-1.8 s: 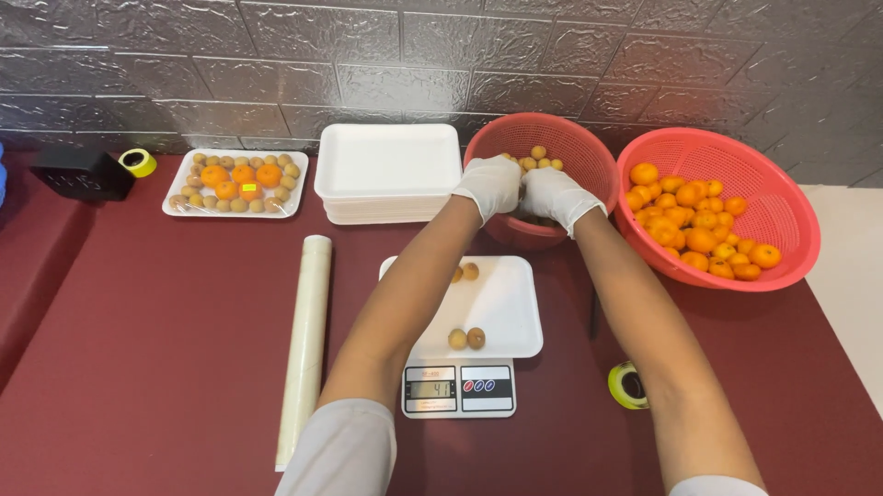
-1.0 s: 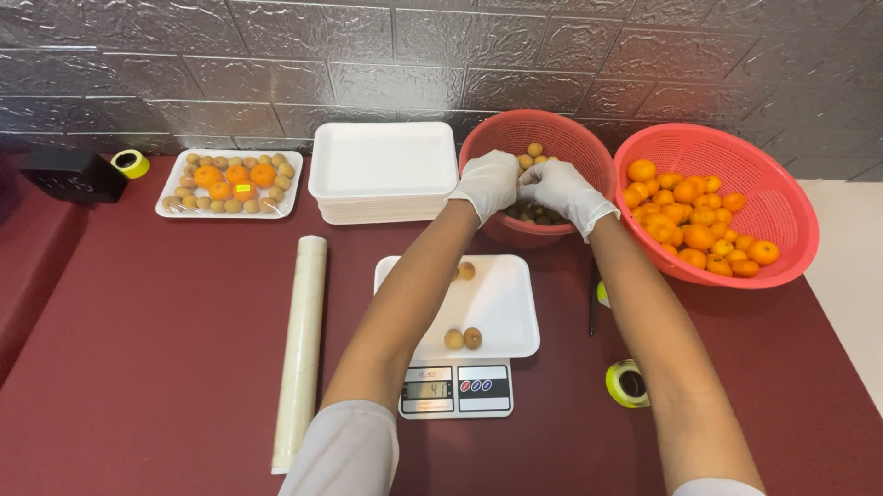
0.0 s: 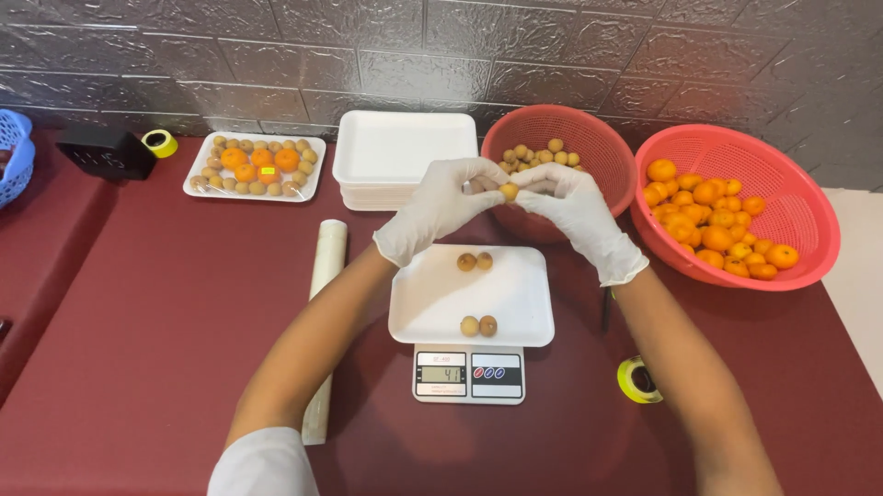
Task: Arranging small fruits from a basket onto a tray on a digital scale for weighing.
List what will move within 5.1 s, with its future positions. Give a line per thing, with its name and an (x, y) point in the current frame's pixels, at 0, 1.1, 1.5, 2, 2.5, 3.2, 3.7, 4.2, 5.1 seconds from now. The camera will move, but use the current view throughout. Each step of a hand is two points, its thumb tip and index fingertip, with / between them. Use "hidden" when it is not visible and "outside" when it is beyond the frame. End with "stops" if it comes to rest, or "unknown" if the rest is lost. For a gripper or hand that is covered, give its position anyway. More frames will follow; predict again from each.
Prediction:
small round tan longan fruit: (508, 192) (451, 314) (448, 325) (448, 326) (447, 325) (447, 325) (450, 324) (446, 323) (432, 277)
left hand: (505, 203)/(510, 183) (446, 329)/(451, 308) (441, 339)/(448, 320) (441, 337)/(447, 320) (441, 338)/(447, 318) (443, 339)/(449, 318) (445, 338)/(450, 319) (446, 337)/(450, 311) (516, 197)/(516, 191)
right hand: (512, 201)/(512, 176) (451, 324)/(452, 309) (452, 323)/(451, 317) (452, 322)/(451, 318) (459, 310)/(454, 310) (465, 308)/(461, 304) (487, 335)/(475, 307) (486, 334)/(478, 304) (559, 186)/(560, 171)

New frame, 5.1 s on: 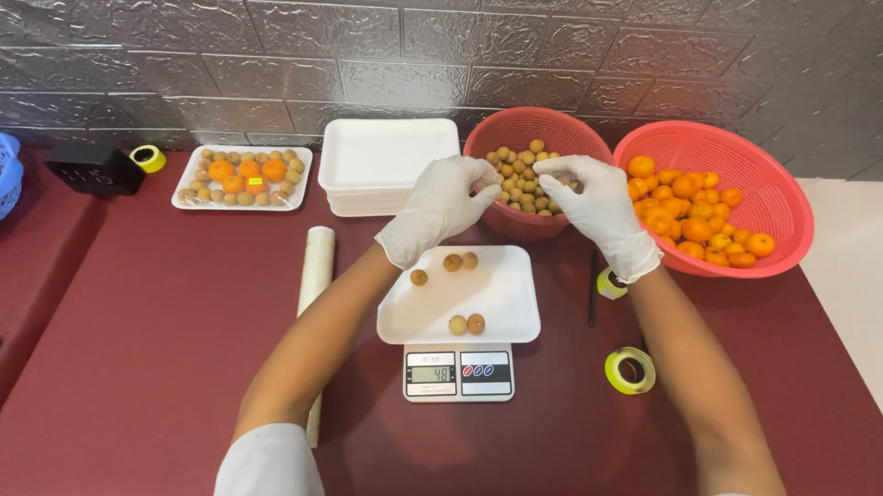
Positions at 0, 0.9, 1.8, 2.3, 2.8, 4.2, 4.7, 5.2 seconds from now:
small round tan longan fruit: hidden hidden hidden hidden hidden (461, 282) (441, 320) (438, 326)
left hand: (496, 195)/(496, 190) (505, 171)/(500, 169) (499, 150)/(502, 158) (507, 145)/(508, 150) (505, 144)/(504, 144) (454, 299)/(453, 280) (430, 336)/(436, 322) (429, 342)/(435, 328)
right hand: (536, 183)/(536, 167) (512, 185)/(514, 170) (553, 166)/(546, 156) (547, 162)/(546, 154) (511, 162)/(511, 153) (466, 296)/(464, 271) (445, 326)/(440, 315) (441, 327)/(439, 322)

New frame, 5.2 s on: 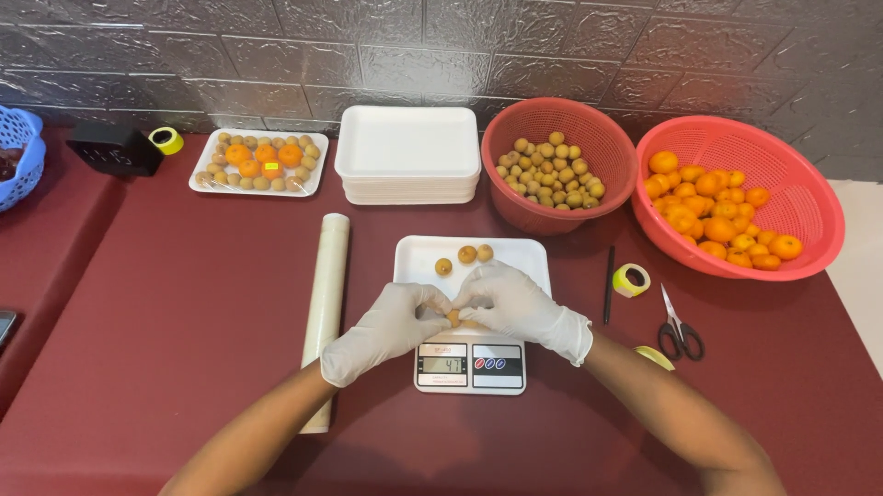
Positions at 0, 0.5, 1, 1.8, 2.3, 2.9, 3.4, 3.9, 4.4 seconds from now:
left hand: (445, 333)/(451, 319) (443, 329)/(447, 315) (442, 328)/(445, 314) (451, 336)/(450, 315) (451, 336)/(448, 316) (446, 306)/(447, 291) (443, 281)/(445, 264) (448, 268)/(448, 249) (448, 270)/(447, 251)
right hand: (456, 318)/(455, 313) (465, 300)/(465, 302) (462, 298)/(460, 300) (468, 295)/(463, 293) (472, 294)/(465, 292) (484, 284)/(476, 281) (495, 277)/(486, 261) (504, 277)/(495, 264) (503, 278)/(493, 266)

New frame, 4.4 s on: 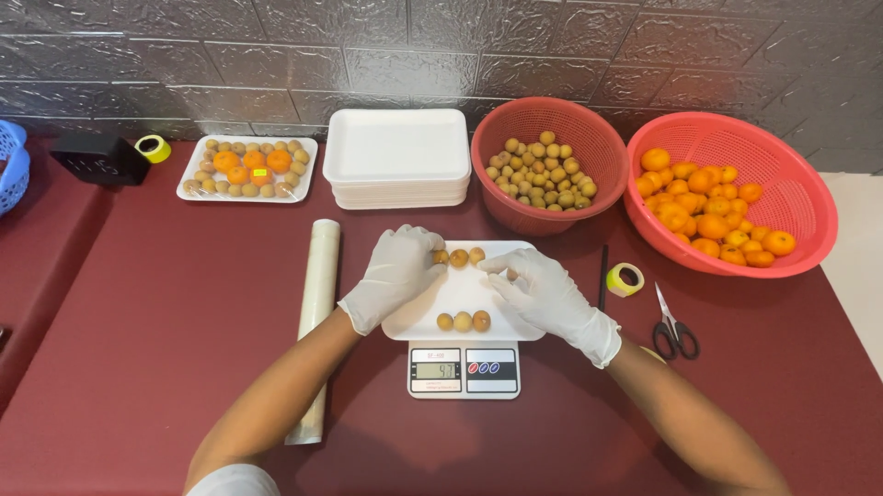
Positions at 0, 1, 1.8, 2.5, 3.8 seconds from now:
left hand: (439, 272)/(438, 253) (503, 240)/(507, 227) (571, 183)/(566, 180) (563, 173)/(561, 161) (465, 255)/(468, 237)
right hand: (492, 280)/(482, 268) (542, 224)/(531, 208) (590, 171)/(590, 173) (570, 160)/(572, 155) (473, 247)/(469, 222)

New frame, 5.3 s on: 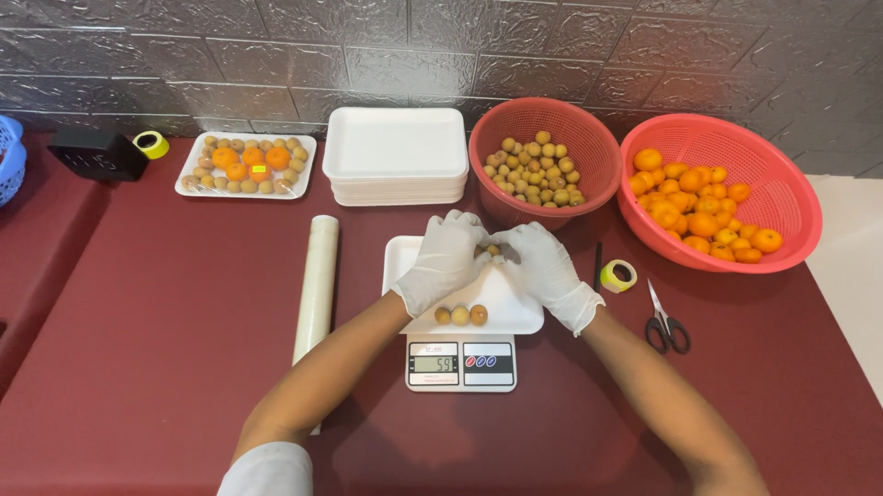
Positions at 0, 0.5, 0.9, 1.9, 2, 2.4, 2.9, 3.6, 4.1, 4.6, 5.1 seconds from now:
small round tan longan fruit: hidden hidden hidden hidden hidden hidden hidden hidden (503, 153) (476, 233) (495, 295)
left hand: (486, 260)/(484, 248) (486, 259)/(484, 248) (478, 245)/(478, 235) (513, 158)/(507, 159) (512, 152)/(506, 150) (504, 146)/(503, 148) (507, 151)/(507, 158) (517, 143)/(519, 136) (495, 163)/(497, 153) (473, 253)/(474, 238) (489, 312)/(490, 298)
right hand: (496, 266)/(490, 243) (507, 266)/(496, 243) (520, 265)/(511, 241) (539, 160)/(536, 144) (536, 152)/(532, 136) (519, 150)/(514, 131) (519, 155)/(505, 157) (523, 150)/(515, 132) (496, 167)/(500, 139) (478, 248)/(469, 217) (498, 303)/(499, 281)

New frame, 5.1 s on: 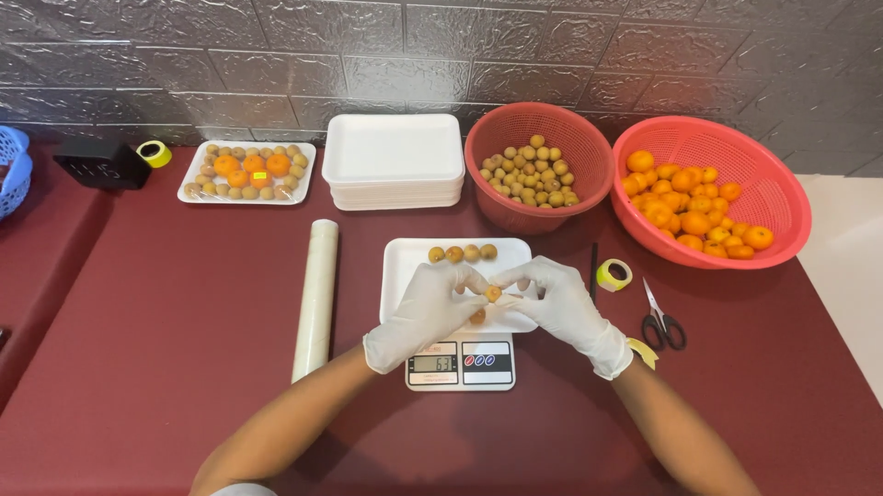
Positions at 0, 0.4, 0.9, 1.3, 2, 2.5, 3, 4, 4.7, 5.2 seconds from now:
small round tan longan fruit: (493, 293) (499, 308) stops
left hand: (488, 311)/(488, 297) (493, 317)/(490, 306) (494, 325)/(486, 314) (491, 328)/(484, 314) (492, 328)/(485, 309) (491, 327)/(485, 306) (487, 328)/(481, 310) (487, 330)/(486, 300) stops
right hand: (496, 302)/(497, 280) (505, 317)/(505, 297) (502, 320)/(502, 304) (502, 319)/(501, 302) (505, 317)/(502, 300) (506, 318)/(502, 298) (498, 319)/(496, 296) stops

